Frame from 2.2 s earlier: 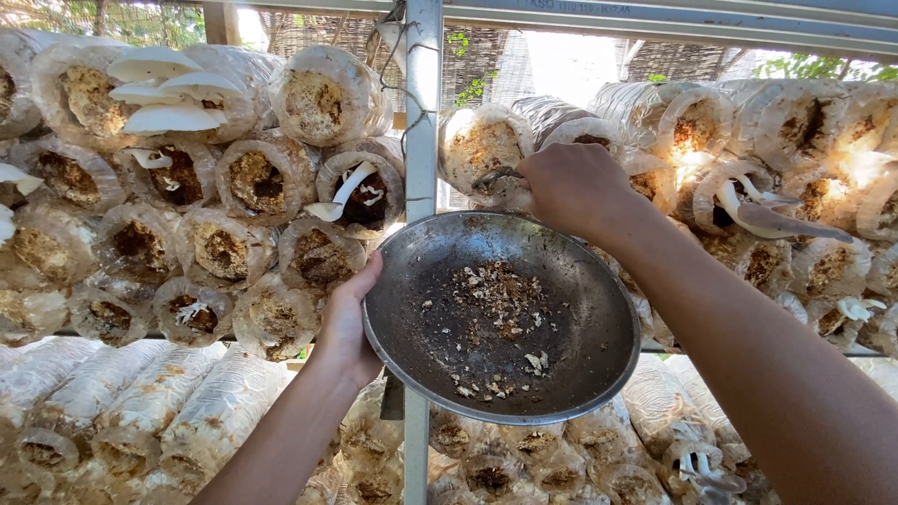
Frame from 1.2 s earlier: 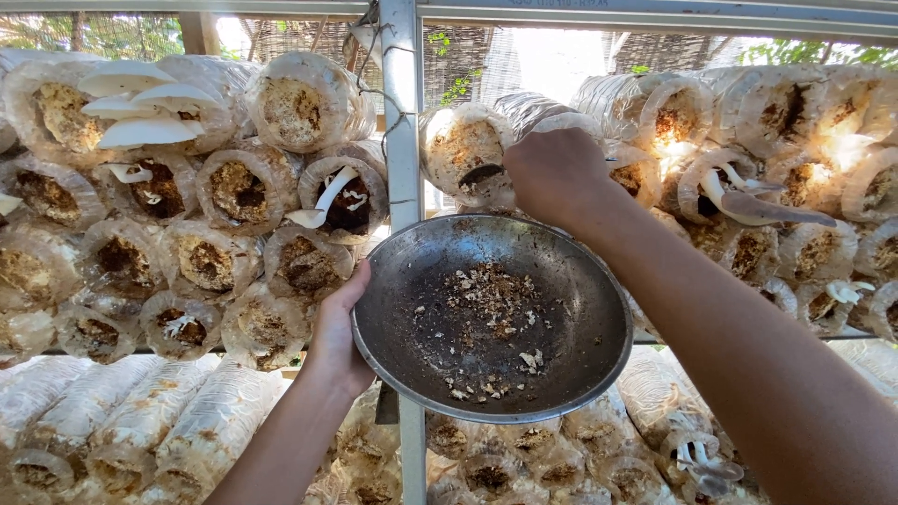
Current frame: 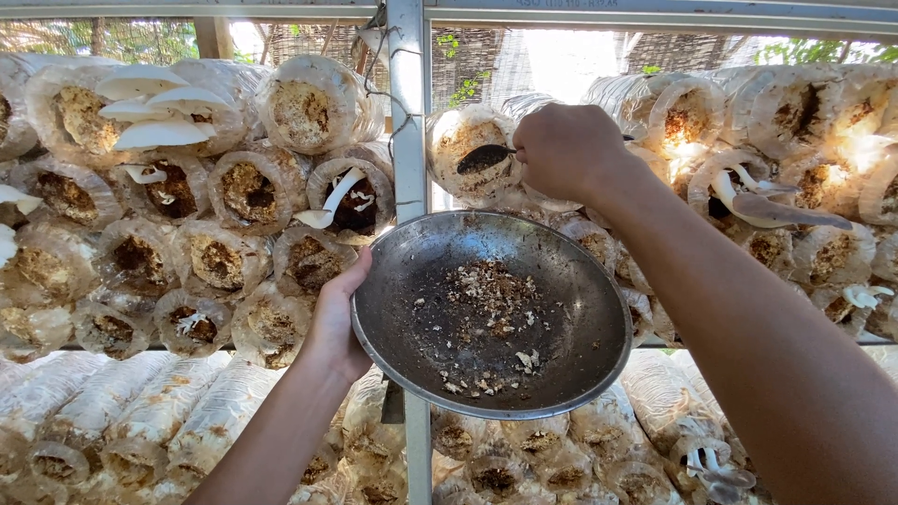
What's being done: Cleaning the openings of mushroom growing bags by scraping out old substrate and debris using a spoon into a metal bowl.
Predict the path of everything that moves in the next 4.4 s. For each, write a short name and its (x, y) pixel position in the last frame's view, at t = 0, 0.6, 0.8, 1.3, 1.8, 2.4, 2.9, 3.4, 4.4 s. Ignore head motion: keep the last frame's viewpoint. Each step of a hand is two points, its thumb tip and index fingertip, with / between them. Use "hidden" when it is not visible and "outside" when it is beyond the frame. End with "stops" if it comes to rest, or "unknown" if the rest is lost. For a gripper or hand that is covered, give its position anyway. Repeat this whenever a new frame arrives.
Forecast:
metal spoon: (505, 151) (495, 150) (486, 154) (480, 172) (489, 149) (484, 148) (490, 158) (496, 162) (498, 184)
right hand: (527, 160)/(540, 175) (511, 154)/(528, 171) (498, 153)/(516, 171) (500, 187)/(509, 206) (506, 156)/(510, 178) (499, 159)/(501, 183) (511, 165)/(516, 189) (517, 171)/(523, 191) (524, 192)/(532, 217)

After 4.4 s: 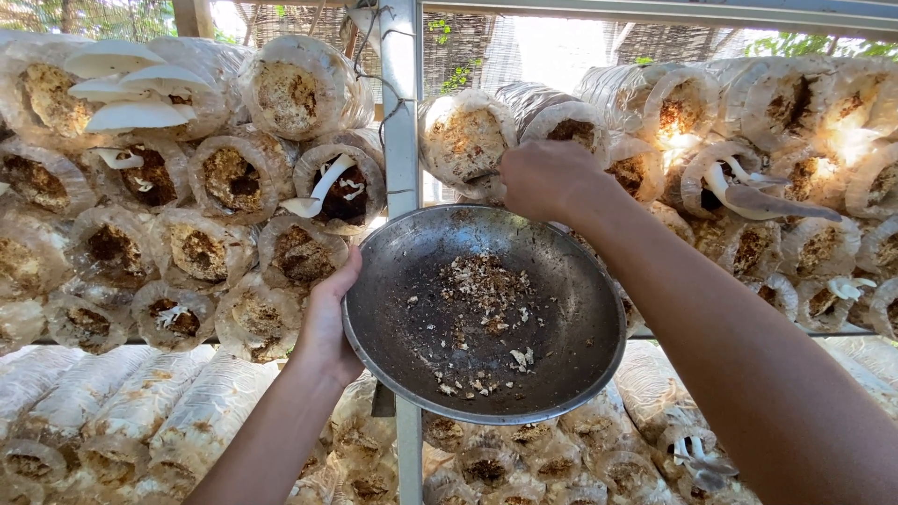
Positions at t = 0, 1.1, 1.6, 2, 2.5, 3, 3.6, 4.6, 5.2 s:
round metal bowl: (484, 314) (485, 313) (485, 317) (468, 326) (470, 327) (463, 338) (463, 337) (452, 313) (445, 315)
metal spoon: (491, 174) (491, 146) (498, 144) (507, 194) (486, 180) (497, 176) (500, 173) (500, 161) (501, 168)
left hand: (352, 246)/(389, 264) (353, 248)/(388, 264) (351, 249)/(388, 267) (349, 257)/(386, 274) (346, 261)/(396, 279) (343, 276)/(392, 291) (333, 275)/(384, 293) (330, 239)/(375, 257) (327, 239)/(372, 260)
right hand: (518, 183)/(526, 208) (525, 159)/(531, 177) (532, 154)/(538, 171) (513, 212)/(496, 226) (487, 196)/(462, 197) (507, 197)/(472, 216) (504, 191)/(479, 208) (505, 181)/(491, 193) (502, 189)/(493, 202)

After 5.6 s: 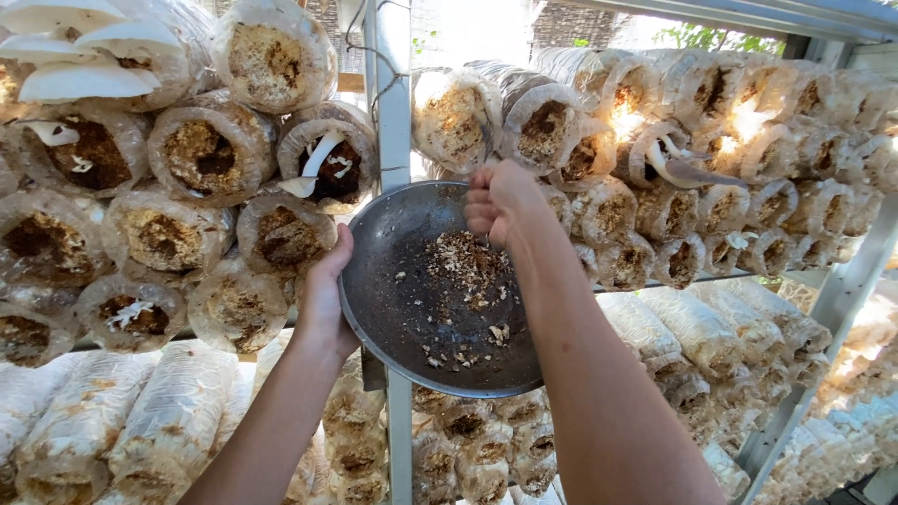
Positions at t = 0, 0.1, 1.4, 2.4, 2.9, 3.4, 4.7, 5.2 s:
round metal bowl: (455, 289) (460, 286) (464, 291) (469, 298) (473, 299) (475, 299) (486, 302) (482, 312)
metal spoon: (491, 149) (484, 158) (482, 120) (486, 122) (485, 113) (482, 122) (476, 130) (465, 120)
left hand: (339, 222)/(381, 241) (336, 222)/(380, 239) (344, 231)/(382, 249) (348, 231)/(386, 253) (346, 235)/(383, 253) (346, 239)/(383, 256) (354, 248)/(392, 260) (354, 256)/(391, 273)
right hand: (484, 170)/(484, 181) (485, 182)/(485, 194) (472, 147)/(470, 150) (495, 137)/(478, 159) (496, 132)/(484, 155) (494, 144)/(482, 174) (489, 147)/(501, 165) (483, 120)/(497, 140)

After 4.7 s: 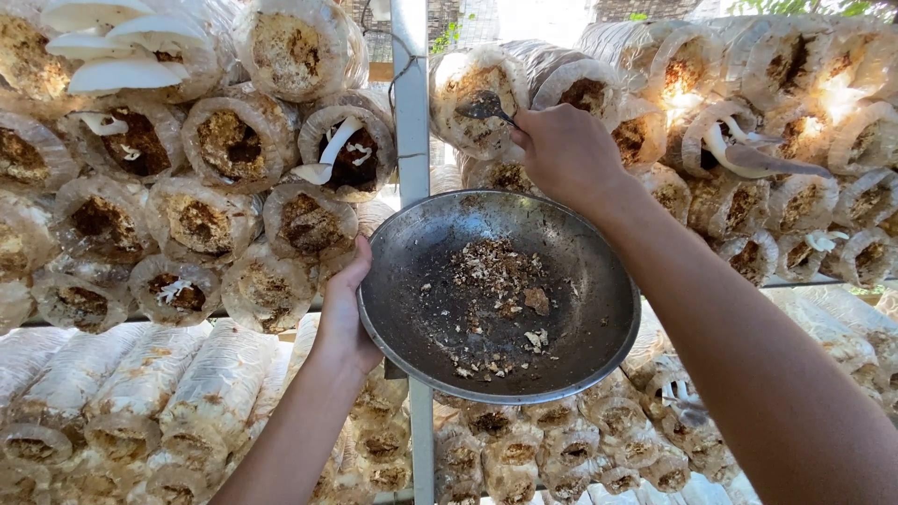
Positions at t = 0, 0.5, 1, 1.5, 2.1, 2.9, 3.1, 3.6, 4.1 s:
round metal bowl: (498, 296) (494, 305) (502, 310) (509, 308) (509, 297) (500, 296) (503, 292) (501, 295) (509, 317)
metal spoon: (501, 114) (489, 103) (489, 130) (504, 112) (508, 125) (511, 133) (514, 130) (518, 121) hidden
left hand: (364, 234)/(403, 247) (363, 241)/(403, 261) (374, 241)/(409, 265) (374, 242)/(412, 260) (374, 235)/(411, 250) (370, 237)/(399, 257) (374, 230)/(404, 248) (368, 235)/(405, 247) (373, 260)/(413, 272)
right hand: (514, 132)/(528, 151) (509, 103)/(524, 125) (525, 131)/(527, 142) (534, 106)/(539, 125) (542, 132)/(554, 159) (570, 138)/(570, 154) (556, 140)/(567, 149) (566, 138)/(571, 159) (579, 234)/(581, 256)

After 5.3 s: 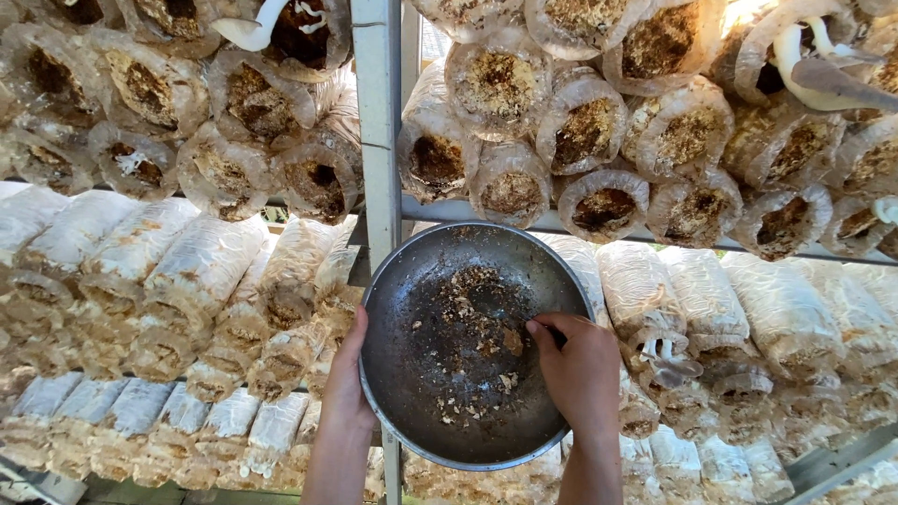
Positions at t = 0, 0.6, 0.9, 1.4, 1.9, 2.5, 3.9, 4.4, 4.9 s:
round metal bowl: (477, 345) (480, 348) (464, 345) (431, 338) (430, 323) (437, 330) (470, 316) (460, 314) (458, 316)
metal spoon: (532, 323) (524, 319) (506, 315) (499, 266) (499, 215) (439, 220) (442, 188) stops
left hand: (364, 307)/(392, 308) (363, 320)/(408, 322) (359, 335)/(392, 331) (347, 362)/(367, 345) (346, 354)/(369, 334) (368, 374)/(392, 345) (411, 370)/(418, 335) (394, 363)/(409, 332) (387, 360)/(404, 332)
right hand: (532, 327)/(533, 319) (523, 320)/(525, 315) (510, 313)/(515, 308) (517, 298)/(513, 279) (525, 250)/(515, 236) (437, 252)/(423, 252) (460, 220)/(445, 231) (457, 218)/(441, 224) (459, 214)/(448, 228)

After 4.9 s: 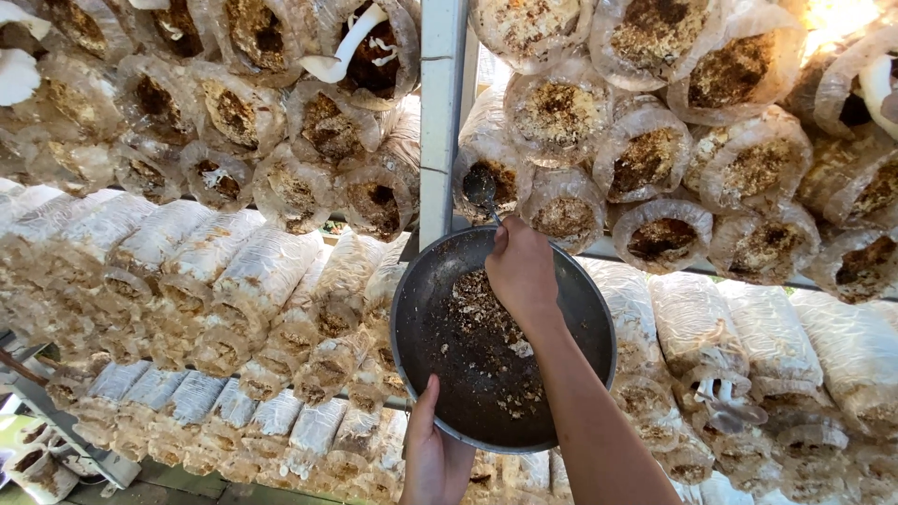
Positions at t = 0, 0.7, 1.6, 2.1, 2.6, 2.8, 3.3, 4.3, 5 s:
right hand: (506, 236)/(495, 249) (506, 267)/(501, 258) (503, 257)/(490, 244) (504, 254)/(494, 253) (502, 267)/(495, 250) (510, 247)/(492, 242) (508, 242)/(491, 242) (505, 255)/(492, 265) (504, 245)/(492, 256)

